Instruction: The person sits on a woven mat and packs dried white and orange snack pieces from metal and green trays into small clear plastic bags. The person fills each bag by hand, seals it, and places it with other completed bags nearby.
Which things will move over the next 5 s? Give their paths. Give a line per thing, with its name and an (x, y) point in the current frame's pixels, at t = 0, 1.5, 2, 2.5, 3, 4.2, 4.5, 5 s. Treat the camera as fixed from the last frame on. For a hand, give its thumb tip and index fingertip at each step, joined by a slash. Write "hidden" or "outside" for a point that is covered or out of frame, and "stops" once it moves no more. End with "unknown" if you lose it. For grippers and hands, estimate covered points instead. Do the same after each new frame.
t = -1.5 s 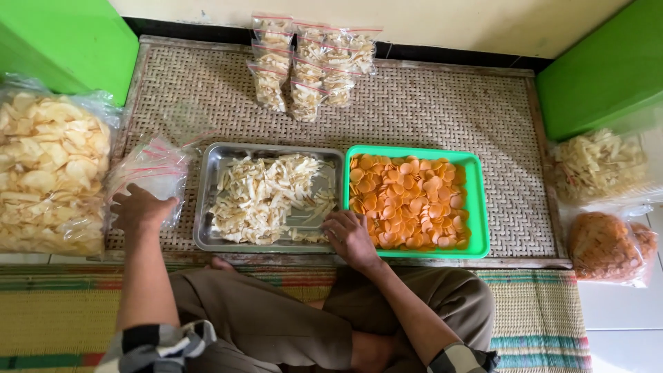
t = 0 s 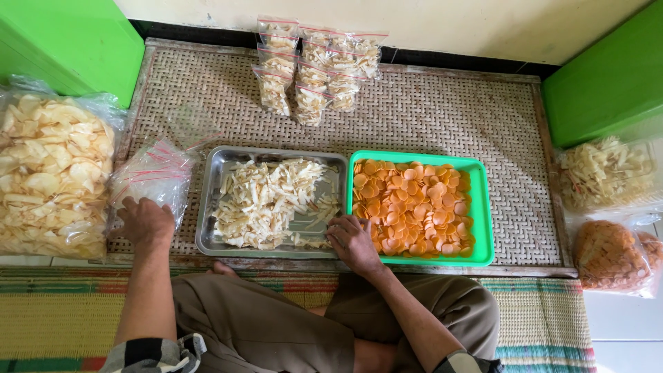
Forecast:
small clear zip bag: hidden hidden (157, 180) (150, 171) (141, 169) (339, 199) (333, 210) (331, 217)
left hand: (168, 207)/(150, 213) (175, 183)/(166, 167) (168, 177)/(163, 169) (154, 170)/(155, 170) (128, 161)/(126, 153) (334, 199)/(341, 201) (337, 209)/(335, 200) (320, 219)/(322, 204)
right hand: (328, 237)/(328, 233) (328, 236)/(328, 235) (328, 236)/(329, 233) (329, 234)/(331, 232) (330, 234)/(331, 232) (341, 200)/(336, 210) (330, 215)/(329, 225) (336, 222)/(340, 228)

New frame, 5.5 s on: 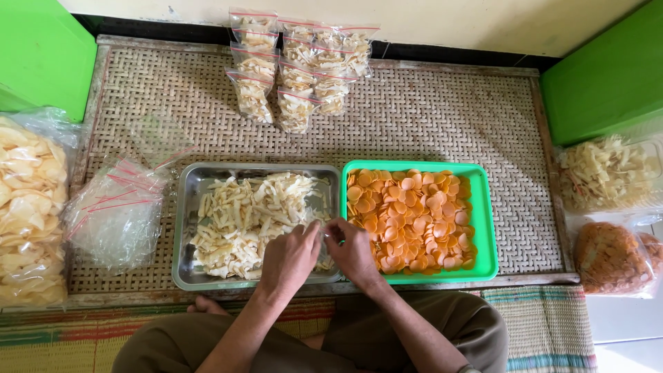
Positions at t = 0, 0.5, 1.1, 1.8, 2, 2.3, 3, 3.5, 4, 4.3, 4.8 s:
small clear zip bag: (321, 240) (317, 257) (295, 253) (281, 252) (281, 254) (267, 253) (270, 249) (289, 233) (308, 234) (306, 236) (311, 244)
white snack piece: hidden hidden hidden hidden hidden hidden (311, 223) (325, 210) (313, 225) hidden hidden
left hand: (313, 238)/(318, 228) (314, 241)/(321, 238) (282, 240)/(287, 241) (257, 243)/(268, 241) (263, 245)/(275, 240) (261, 236)/(269, 237) (263, 229)/(266, 226) (277, 213)/(278, 211) (301, 218)/(298, 218) (302, 219)/(302, 220) (305, 235)/(306, 235)
right hand: (327, 234)/(326, 231) (316, 244)/(317, 240) (315, 237)/(305, 240) (300, 231)/(305, 220) (305, 226)/(309, 226) (302, 233)/(305, 222) (310, 224)/(309, 222) (324, 216)/(324, 212) (318, 232)/(314, 229) (311, 236)/(310, 228) (317, 247)/(319, 249)

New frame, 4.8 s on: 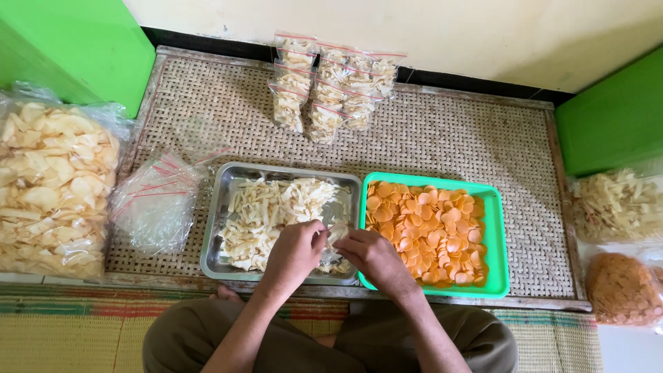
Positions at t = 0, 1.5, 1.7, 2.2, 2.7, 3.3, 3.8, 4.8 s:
small clear zip bag: (330, 247) (300, 235) (298, 236) (301, 238) (321, 244) (323, 244) (321, 244) (314, 240)
left hand: (326, 237)/(327, 238) (286, 221)/(289, 219) (283, 224)/(286, 221) (291, 228)/(293, 233) (312, 231)/(311, 235) (316, 228)/(319, 231) (314, 232)/(318, 232) (303, 229)/(307, 226)
right hand: (336, 250)/(337, 252) (343, 242)/(340, 226) (328, 238)/(329, 227) (318, 226)/(320, 225) (338, 233)/(342, 230) (327, 258)/(327, 243) (331, 258)/(334, 257) (351, 244)/(348, 224)

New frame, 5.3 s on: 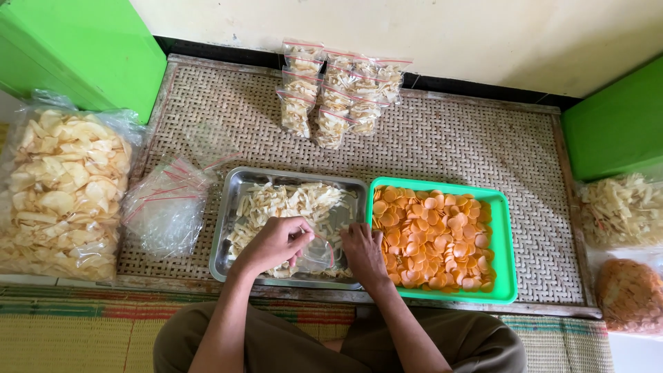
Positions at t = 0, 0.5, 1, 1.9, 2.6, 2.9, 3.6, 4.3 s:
small clear zip bag: (317, 253) (322, 255) (334, 253) (332, 254) (333, 254) (328, 254) (328, 264) (334, 256)
white snack piece: hidden hidden (356, 224) (338, 243) (338, 239) hidden hidden hidden
left hand: (311, 239)/(313, 241) (316, 240)/(316, 244) (330, 236)/(327, 241) (329, 237)/(331, 239) (329, 238)/(331, 242) (315, 239)/(316, 241) (315, 259)/(313, 259) (327, 247)/(327, 246)
right hand: (347, 244)/(344, 238) (342, 242)/(343, 241) (355, 232)/(357, 229) (341, 246)/(342, 246) (344, 248)/(340, 245) (369, 239)/(363, 227) (334, 250)/(337, 246) (355, 251)/(355, 247)

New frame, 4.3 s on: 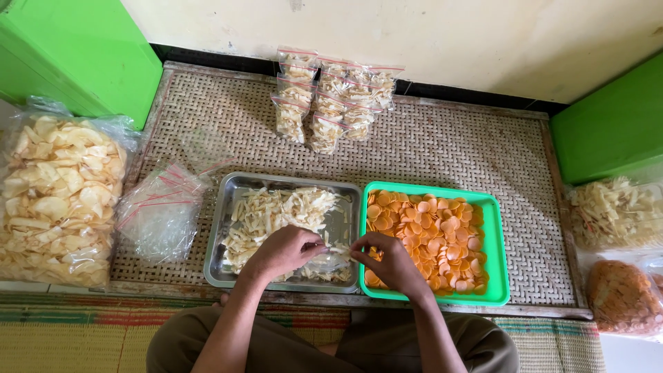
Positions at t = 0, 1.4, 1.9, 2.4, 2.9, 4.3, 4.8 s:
right hand: (351, 255)/(351, 251) (342, 266)/(341, 263) (339, 261)/(338, 257) (341, 264)/(339, 261) (342, 264)/(338, 260) (340, 260)/(342, 261) (355, 243)/(358, 239)

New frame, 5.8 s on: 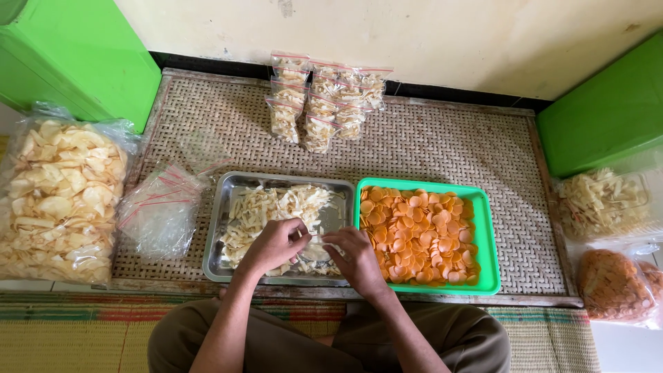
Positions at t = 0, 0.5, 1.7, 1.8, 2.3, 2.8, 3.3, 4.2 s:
white snack piece: hidden hidden hidden hidden (337, 228) (321, 242) hidden hidden
left hand: (312, 240)/(309, 240) (305, 244)/(301, 247) (296, 239)/(297, 240) (298, 239)/(297, 240) (305, 239)/(303, 239) (311, 238)/(311, 237) stops
right hand: (325, 245)/(322, 241) (341, 249)/(337, 239) (320, 225)/(321, 224) (321, 225)/(322, 225) (342, 237)/(341, 233) (326, 248)/(325, 247) (341, 225)/(338, 213) (325, 215)/(323, 214)

